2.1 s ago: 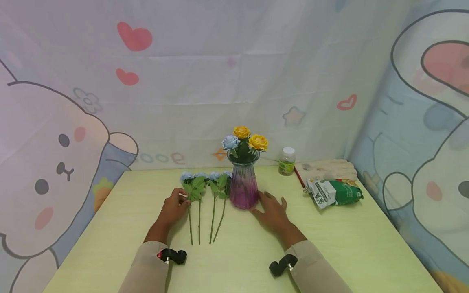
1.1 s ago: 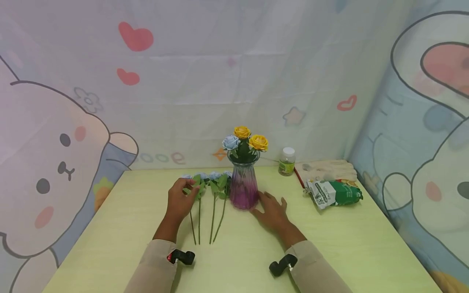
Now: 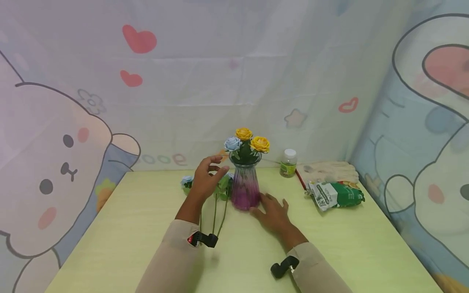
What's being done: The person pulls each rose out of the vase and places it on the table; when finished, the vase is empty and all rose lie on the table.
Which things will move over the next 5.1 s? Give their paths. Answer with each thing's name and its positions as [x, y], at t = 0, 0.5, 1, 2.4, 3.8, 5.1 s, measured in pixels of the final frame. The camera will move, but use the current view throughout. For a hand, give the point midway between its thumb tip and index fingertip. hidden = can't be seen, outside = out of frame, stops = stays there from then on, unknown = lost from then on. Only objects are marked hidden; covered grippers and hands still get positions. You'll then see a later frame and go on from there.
light blue rose: [234, 151] [234, 151] [235, 152] [212, 143] [205, 144] [177, 147]
left hand: [224, 161] [232, 154] [234, 153] [218, 139] [219, 147] [192, 145]

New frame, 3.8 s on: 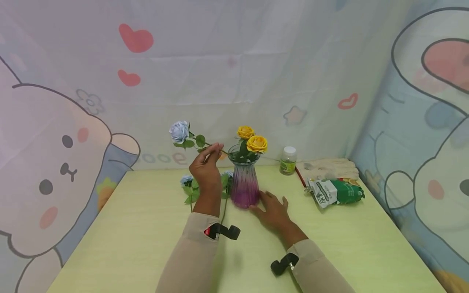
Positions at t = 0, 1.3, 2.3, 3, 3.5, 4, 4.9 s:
light blue rose: [204, 143] [176, 146] [167, 171] [174, 193] [175, 196] [178, 197] [180, 198]
left hand: [218, 145] [191, 144] [178, 170] [179, 194] [178, 196] [181, 197] [184, 199]

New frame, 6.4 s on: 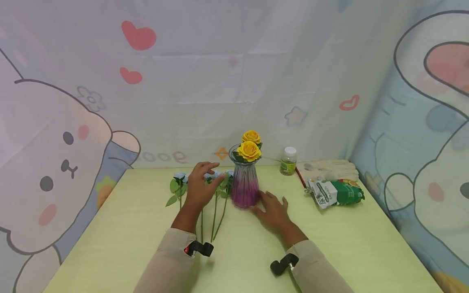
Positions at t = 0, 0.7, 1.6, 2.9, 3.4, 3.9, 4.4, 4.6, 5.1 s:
yellow rose: [248, 154] [248, 154] [250, 153] [213, 145] [210, 140] [207, 142] [202, 140] [198, 143] [187, 151]
left hand: [222, 169] [239, 159] [245, 155] [211, 138] [218, 144] [222, 146] [219, 143] [216, 144] [205, 147]

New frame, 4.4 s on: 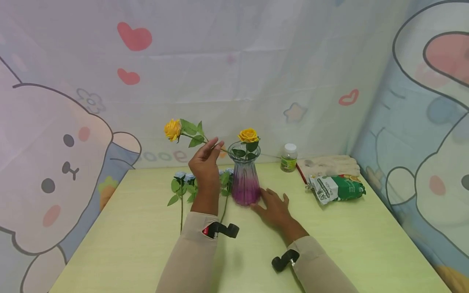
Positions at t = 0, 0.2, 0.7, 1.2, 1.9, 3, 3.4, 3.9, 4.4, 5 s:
yellow rose: [202, 139] [198, 142] [186, 150] [177, 159] [173, 177] [165, 194] [165, 200] [164, 200] [162, 198] [160, 196]
left hand: [218, 142] [215, 143] [204, 146] [189, 154] [181, 181] [175, 193] [175, 196] stops

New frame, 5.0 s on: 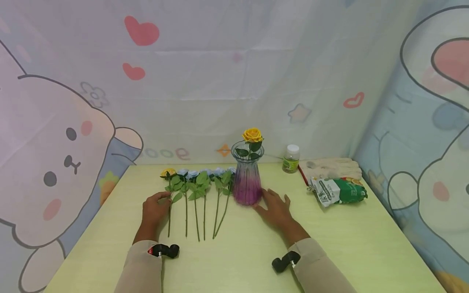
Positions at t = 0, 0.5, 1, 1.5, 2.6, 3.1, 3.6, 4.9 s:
yellow rose: [251, 144] [251, 144] [251, 144] [251, 144] [251, 144] [251, 145] [238, 137] [222, 136]
left hand: [173, 193] [178, 183] [201, 171] [226, 155] [246, 150] [249, 150] [238, 136] [230, 140]

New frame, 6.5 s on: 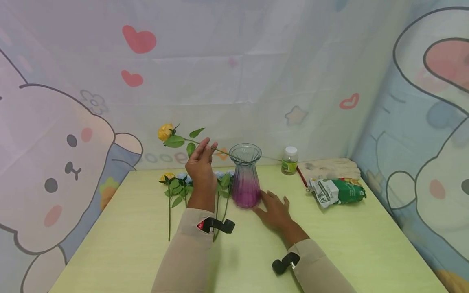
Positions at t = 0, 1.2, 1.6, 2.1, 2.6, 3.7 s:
yellow rose: [193, 142] [188, 167] [177, 180] [153, 192] [153, 196] [154, 197]
left hand: [208, 142] [195, 169] [183, 180] [159, 192] [157, 196] [158, 198]

